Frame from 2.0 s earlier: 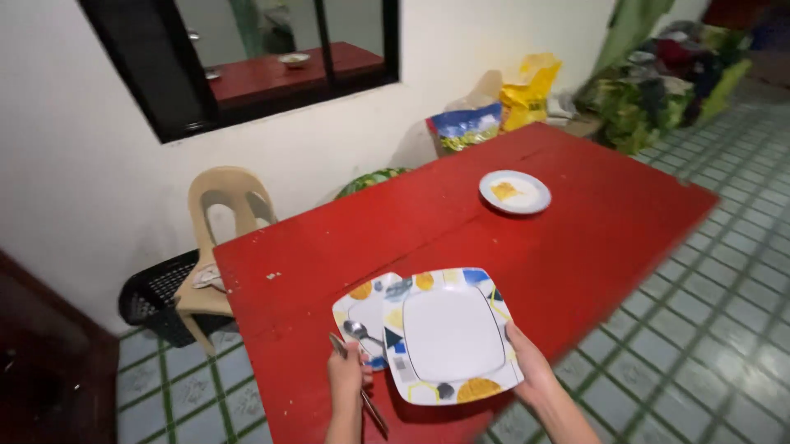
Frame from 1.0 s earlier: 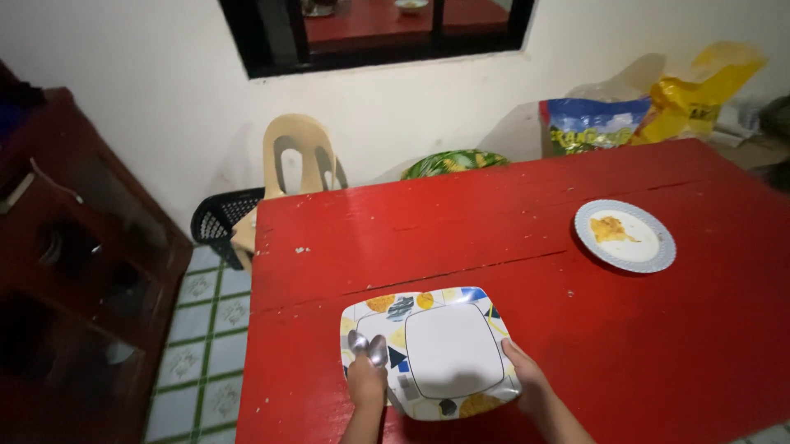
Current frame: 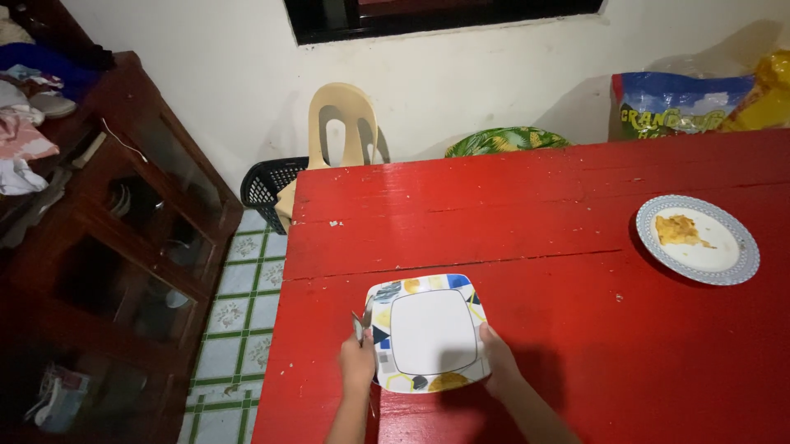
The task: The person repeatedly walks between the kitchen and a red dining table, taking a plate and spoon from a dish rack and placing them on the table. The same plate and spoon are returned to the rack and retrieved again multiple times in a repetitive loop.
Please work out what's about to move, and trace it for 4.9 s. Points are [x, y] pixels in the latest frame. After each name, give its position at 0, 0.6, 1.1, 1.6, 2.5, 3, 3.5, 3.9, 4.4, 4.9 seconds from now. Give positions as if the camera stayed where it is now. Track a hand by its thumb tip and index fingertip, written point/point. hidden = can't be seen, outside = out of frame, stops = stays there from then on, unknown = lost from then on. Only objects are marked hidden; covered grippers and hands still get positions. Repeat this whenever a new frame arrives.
square plate with patterned rim: [432, 333] [415, 342] [408, 346] [409, 349] [409, 349] [409, 349] [409, 349] [409, 349] hidden hidden
metal spoon: [359, 333] [346, 346] [347, 353] [378, 339] [397, 362] [386, 361] [386, 335] [386, 335] hidden hidden
metal spoon: [365, 328] [350, 348] [349, 354] [380, 340] [400, 366] [388, 364] [387, 341] [387, 341] hidden hidden
left hand: [368, 333]/[365, 339] [354, 351]/[350, 349] [350, 355]/[348, 350] [381, 345]/[372, 347] [381, 339]/[381, 334] [376, 350]/[355, 327] [299, 345]/[305, 342] [242, 343]/[247, 337] [237, 409]/[237, 404] outside
right hand: [485, 325]/[467, 325] [461, 340]/[459, 333] [460, 346]/[462, 340] [457, 353]/[470, 330] [458, 363]/[464, 346] [458, 355]/[462, 338] [385, 319]/[372, 325] [321, 289]/[315, 296] [263, 310]/[260, 321] [170, 434]/outside

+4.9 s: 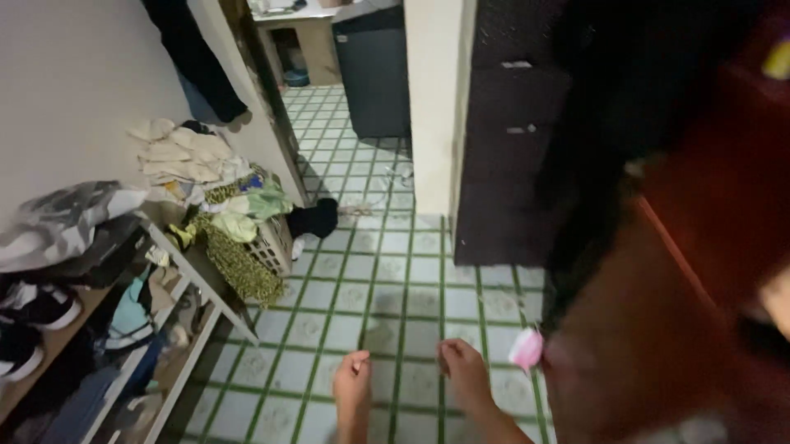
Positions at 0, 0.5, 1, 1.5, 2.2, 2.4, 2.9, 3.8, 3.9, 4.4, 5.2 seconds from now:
left hand: [365, 357]/[366, 355] [351, 297]/[355, 297] [371, 223]/[372, 227] [341, 173]/[342, 178] [313, 112]/[315, 115] [305, 98]/[307, 102] [294, 65]/[296, 68] [311, 29]/[313, 31] [313, 30]/[315, 32] [328, 22]/[330, 25] [362, 0]/[365, 2]
right hand: [446, 344]/[438, 346] [414, 277]/[409, 283] [417, 222]/[413, 224] [381, 173]/[379, 174] [342, 110]/[341, 114] [338, 100]/[336, 103] [321, 56]/[319, 58] [332, 30]/[330, 32] [333, 29]/[332, 31] [347, 23]/[347, 27] [372, 2]/[372, 4]

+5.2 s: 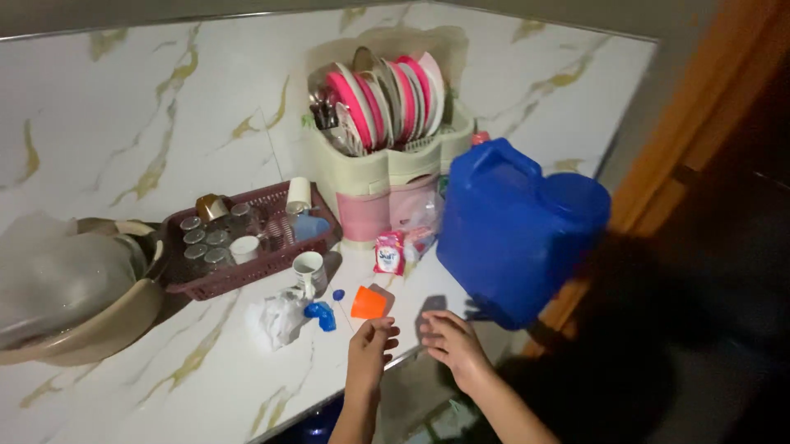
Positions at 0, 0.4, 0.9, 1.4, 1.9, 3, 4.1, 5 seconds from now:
square plate with patterned rim: hidden hidden hidden hidden [404, 128] [396, 129] [394, 130] [402, 112]
metal spoon: hidden hidden hidden hidden hidden hidden [321, 135] [356, 135]
left hand: [382, 327]/[391, 324] [372, 231]/[381, 233] [392, 156]/[392, 154] [374, 143]/[370, 132] [360, 157]/[348, 141] [343, 135]/[323, 124] [336, 155]/[336, 154] [352, 117]/[349, 120]
right hand: [436, 323]/[427, 320] [425, 222]/[418, 221] [409, 151]/[404, 146] [397, 128]/[412, 98] [396, 128]/[403, 114] [393, 135]/[396, 119] [401, 139]/[384, 108] [403, 122]/[399, 85]

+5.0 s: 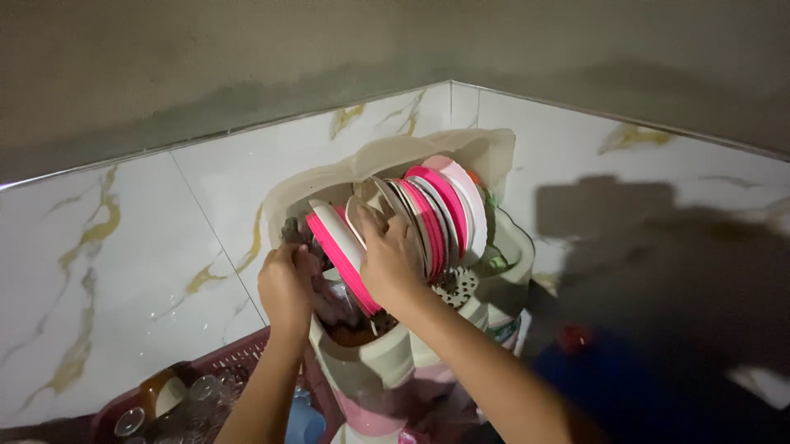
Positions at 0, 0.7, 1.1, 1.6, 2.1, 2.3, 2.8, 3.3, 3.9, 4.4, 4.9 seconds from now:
square plate with patterned rim: [368, 241] [450, 289] [512, 330] [486, 353] [522, 388] [542, 405] outside outside hidden hidden hidden
metal spoon: [309, 271] [391, 337] [425, 382] [443, 362] [494, 399] [474, 394] outside outside hidden hidden hidden
left hand: [300, 248]/[298, 251] [359, 254]/[367, 268] [432, 268]/[426, 298] [454, 273]/[462, 269] [536, 327]/[536, 317] [561, 358]/[538, 331] outside/[721, 405] outside unknown
right hand: [371, 253]/[363, 206] [476, 283]/[484, 240] [584, 339]/[593, 303] [566, 338]/[556, 320] [614, 392]/[590, 385] outside/[619, 408] outside unknown

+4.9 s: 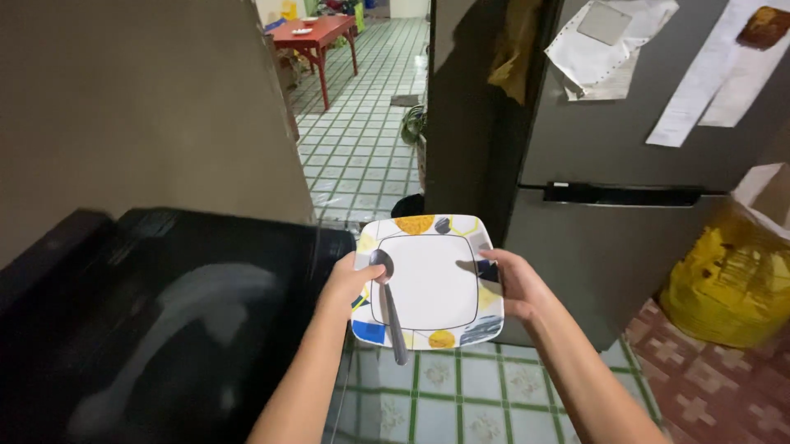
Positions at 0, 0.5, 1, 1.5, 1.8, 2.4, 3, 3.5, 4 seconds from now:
square plate with patterned rim: [426, 282] [412, 199] [411, 164] [408, 156] [396, 145] [378, 118] [374, 117] [371, 95] [371, 91]
metal spoon: [390, 306] [382, 222] [388, 187] [390, 179] [378, 168] [363, 134] [359, 124] [357, 104] [358, 101]
left hand: [380, 269]/[380, 260] [373, 196]/[373, 190] [377, 163]/[376, 159] [377, 160]/[377, 158] [366, 150]/[365, 150] [354, 119]/[354, 117] [354, 111]/[349, 110] [353, 94]/[350, 93] [354, 90]/[350, 89]
right hand: [481, 253]/[466, 260] [453, 179]/[446, 174] [443, 144]/[435, 143] [434, 136]/[428, 135] [419, 126]/[415, 126] [400, 103]/[397, 104] [395, 112]/[394, 115] [389, 86]/[386, 89] [389, 79]/[386, 83]

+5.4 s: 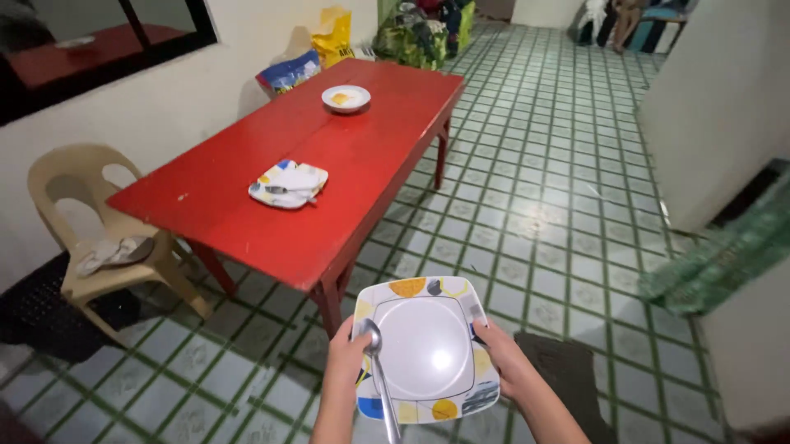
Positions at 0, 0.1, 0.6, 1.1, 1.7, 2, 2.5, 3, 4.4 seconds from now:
metal spoon: [289, 190] [289, 190] [289, 190] [289, 190] [289, 190] [289, 190] [289, 190] [289, 190] [255, 254]
metal spoon: [291, 192] [291, 192] [291, 192] [291, 192] [291, 192] [291, 192] [291, 192] [291, 192] [258, 253]
square plate with patterned rim: [422, 349] [417, 323] [400, 238] [364, 195] [320, 202] [310, 206] [307, 222] [311, 227] [292, 256]
metal spoon: [379, 380] [379, 354] [374, 268] [347, 224] [285, 237] [279, 237] [283, 266] [271, 283] [261, 293]
left hand: [368, 337]/[363, 317] [365, 313]/[359, 296] [358, 238]/[354, 230] [331, 196]/[318, 196] [284, 220]/[284, 224] [276, 222]/[278, 224] [262, 258]/[264, 262] [258, 273]/[256, 277] [250, 284]/[241, 286]
right hand: [475, 321]/[460, 318] [465, 292]/[451, 290] [436, 208]/[424, 213] [388, 163]/[377, 171] [337, 169]/[328, 179] [325, 176]/[317, 185] [322, 191]/[317, 201] [328, 203]/[323, 209] [311, 225]/[304, 237]

